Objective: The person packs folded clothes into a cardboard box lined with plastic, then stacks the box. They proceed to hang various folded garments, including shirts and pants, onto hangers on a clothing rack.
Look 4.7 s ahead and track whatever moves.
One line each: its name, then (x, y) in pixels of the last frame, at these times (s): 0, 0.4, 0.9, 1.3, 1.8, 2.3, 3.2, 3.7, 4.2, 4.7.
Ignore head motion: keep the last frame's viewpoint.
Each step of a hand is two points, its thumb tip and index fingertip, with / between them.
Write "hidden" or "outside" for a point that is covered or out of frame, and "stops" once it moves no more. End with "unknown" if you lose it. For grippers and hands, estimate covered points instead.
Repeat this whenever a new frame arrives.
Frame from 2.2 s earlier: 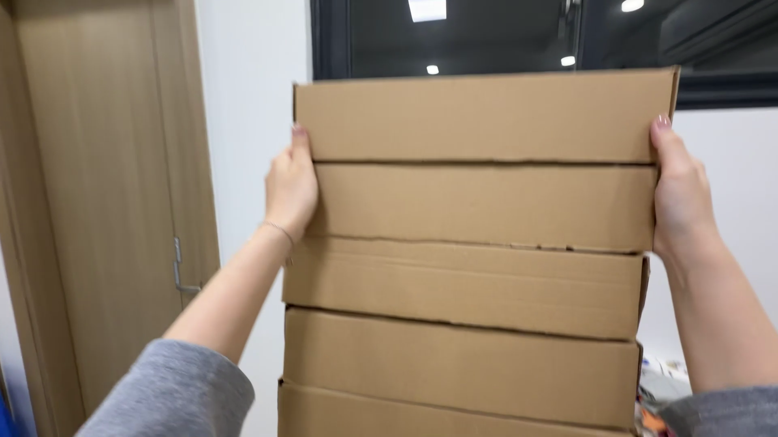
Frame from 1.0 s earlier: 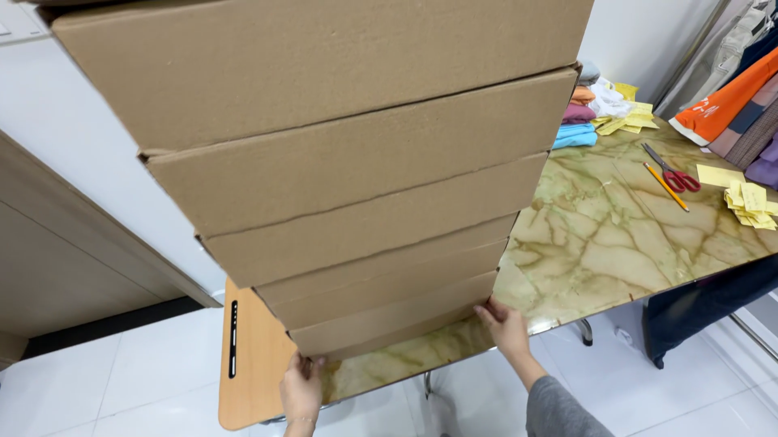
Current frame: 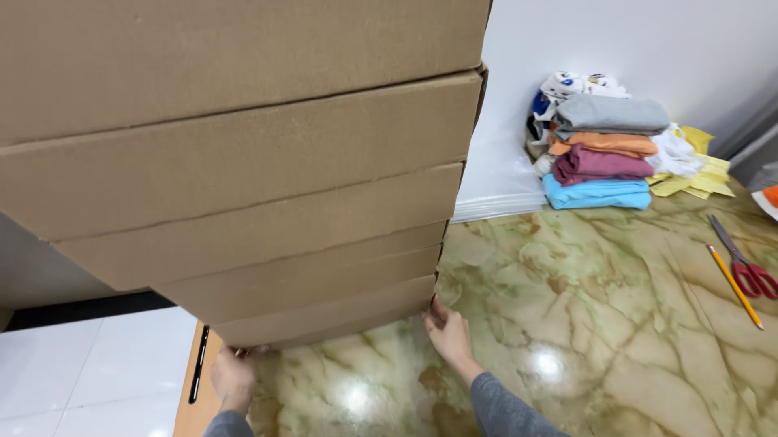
stack of cardboard boxes: (286, 176) (284, 163) (300, 161) (297, 140) (313, 125) (293, 155) stops
left hand: (264, 347)/(246, 345) (264, 308)/(246, 307) (262, 288)/(248, 282) (267, 291)/(223, 280) (169, 129)/(145, 187) (157, 134)/(101, 155) (372, 385)/(377, 369) (373, 428)/(377, 410) (454, 383)/(452, 366) (607, 330)/(597, 313)
right hand: (423, 317)/(434, 297) (413, 283)/(422, 269) (407, 263)/(416, 255) (382, 240)/(425, 212) (390, 113)/(445, 91) (396, 107)/(459, 74) (490, 374)/(484, 360) outside outside/(706, 432) outside

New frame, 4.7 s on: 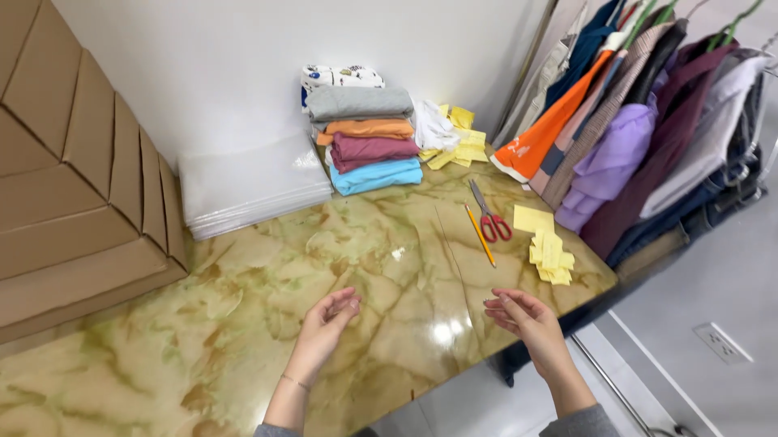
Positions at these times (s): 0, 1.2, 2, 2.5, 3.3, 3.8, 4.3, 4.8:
gray shirt: (359, 103) (353, 101) (663, 206) (777, 337) outside outside (777, 436) (753, 389)
left hand: (354, 304)/(354, 290) (330, 151)/(330, 148) (544, 133)/(594, 156) (761, 320)/(723, 284) outside outside (710, 408)/(697, 332) (681, 407)/(648, 398)
right hand: (501, 294)/(492, 292) (388, 115)/(378, 92) (611, 219)/(593, 184) (733, 375)/(738, 321) outside outside outside outside

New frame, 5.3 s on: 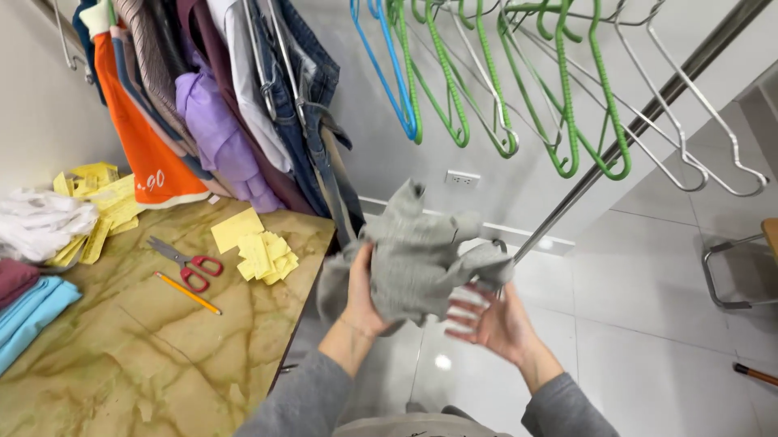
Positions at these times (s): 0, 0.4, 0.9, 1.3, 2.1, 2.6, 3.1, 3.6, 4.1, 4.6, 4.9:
gray shirt: (416, 261) (449, 350) (458, 347) (486, 331) (424, 298) (409, 263) (342, 239) (375, 252) (379, 240) (406, 256) (425, 270)
blue plastic hanger: (389, 61) (389, 61) (389, 61) (389, 61) (389, 61) (392, 38) outside (482, 230) (466, 238) (502, 239) (553, 251)
left hand: (381, 242)/(414, 240) (424, 366)/(429, 366) (448, 347)/(466, 317) (416, 300)/(403, 297) (341, 299)/(348, 278) (328, 186)/(342, 175) (318, 162)/(343, 139) (338, 161)/(351, 130) (355, 165)/(371, 141) (422, 198)/(429, 161) (438, 207)/(402, 199)
right hand: (501, 273)/(459, 286) (482, 259)/(479, 259) (491, 234)/(466, 236) (577, 265)/(584, 237) (456, 225)/(454, 240) (405, 81)/(420, 53) (422, 57)/(430, 75) (525, 282)/(508, 291) (509, 291)/(487, 294) (521, 276)/(494, 274) (516, 291)/(489, 306)

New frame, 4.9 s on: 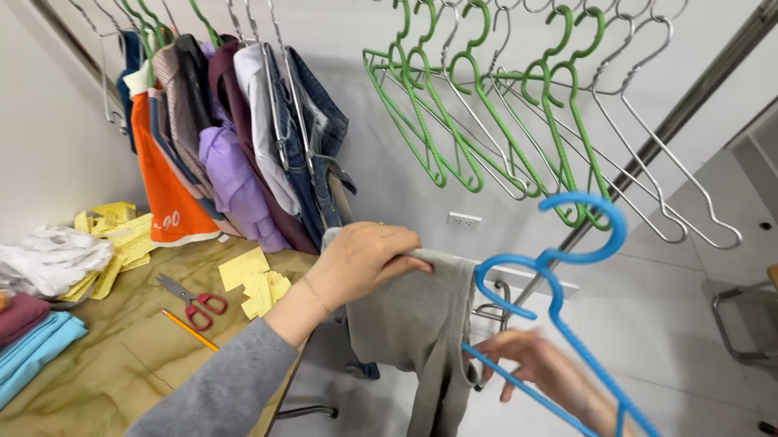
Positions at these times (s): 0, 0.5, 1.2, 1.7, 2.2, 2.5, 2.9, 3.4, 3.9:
gray shirt: (416, 328) (413, 344) (431, 304) (409, 190) (377, 195) (369, 196) stops
blue plastic hanger: (541, 310) (466, 269) (486, 218) (375, 46) (360, 67) (358, 84) stops
orange printed T-shirt: (5, 301) (5, 301) (5, 301) (5, 301) (5, 301) (5, 301) (5, 301) outside outside
left hand: (428, 266)/(396, 257) (370, 262)/(363, 245) (386, 248)/(357, 204) (402, 221)/(387, 189) (330, 248)/(316, 225) (189, 306)/(181, 291) outside outside outside
right hand: (508, 348)/(482, 362) (545, 335)/(546, 332) (520, 284)/(513, 287) (394, 100)/(394, 98) (375, 114)/(378, 92) (210, 193)/(195, 184) (42, 291)/(24, 281) (56, 303)/(7, 279) (18, 294)/outside

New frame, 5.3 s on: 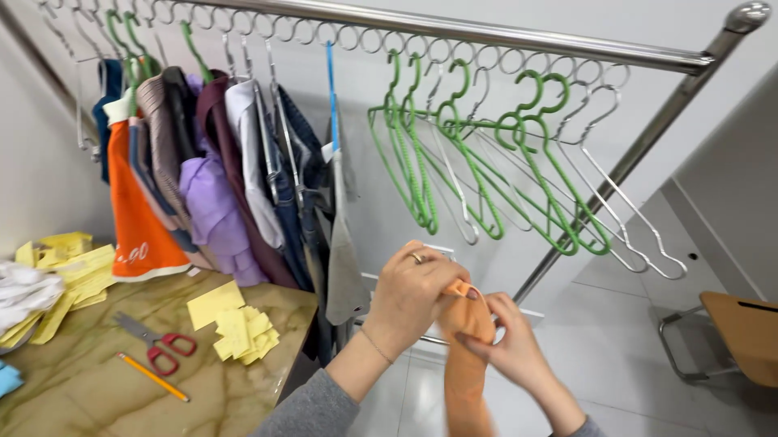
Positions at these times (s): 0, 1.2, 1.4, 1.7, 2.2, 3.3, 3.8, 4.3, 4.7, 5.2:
orange printed T-shirt: (467, 352) (439, 342) (438, 353) (428, 312) (432, 370) (439, 390) (404, 372) (392, 354) (378, 362) (318, 332)
left hand: (472, 284)/(458, 284) (424, 236)/(431, 238) (453, 229)/(471, 230) (425, 229)/(406, 213) (431, 381)/(453, 372) (406, 327)/(403, 295) (395, 309)/(391, 305) (329, 287)/(336, 281) (322, 283)/(325, 287) (296, 294)/(313, 292)
right hand: (461, 336)/(467, 313) (513, 367)/(533, 345) (396, 420)/(417, 379) (417, 349)/(419, 349) (428, 314)/(414, 314) (417, 292)/(401, 317) (395, 272)/(385, 297) (435, 309)/(417, 283) (426, 290)/(420, 282) (391, 169)/(410, 126)

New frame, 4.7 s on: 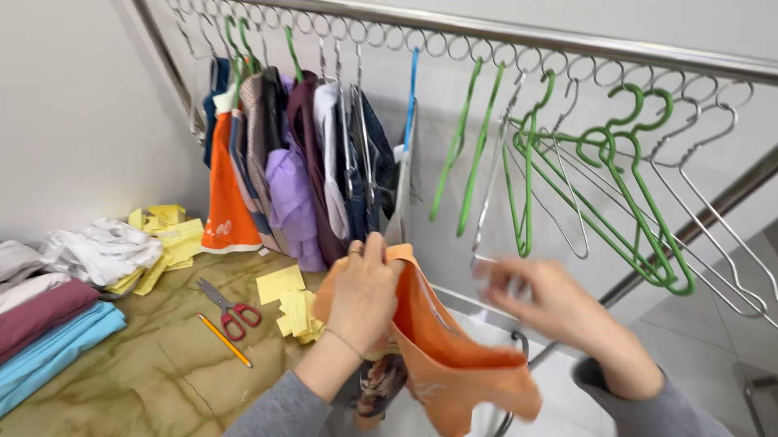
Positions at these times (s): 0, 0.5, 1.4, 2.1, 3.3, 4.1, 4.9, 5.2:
orange printed T-shirt: (432, 352) (379, 314) (409, 343) (431, 328) (462, 371) (537, 402) (464, 235) (441, 220)
green plastic hanger: (456, 143) (469, 140) (532, 358) (519, 373) (508, 314) (674, 334) (471, 129) (460, 117)
left hand: (383, 270)/(386, 274) (357, 276)/(373, 277) (388, 295)/(401, 285) (461, 337)/(483, 328) (389, 275)/(369, 262) (415, 299)/(395, 299) (466, 267)/(464, 248) (450, 285)/(446, 266)
right hand: (485, 291)/(479, 282) (456, 171)/(481, 130) outside/(553, 402) (524, 430)/(508, 385) outside (709, 385)/(716, 378) (472, 168)/(473, 156) (456, 143)/(460, 136)

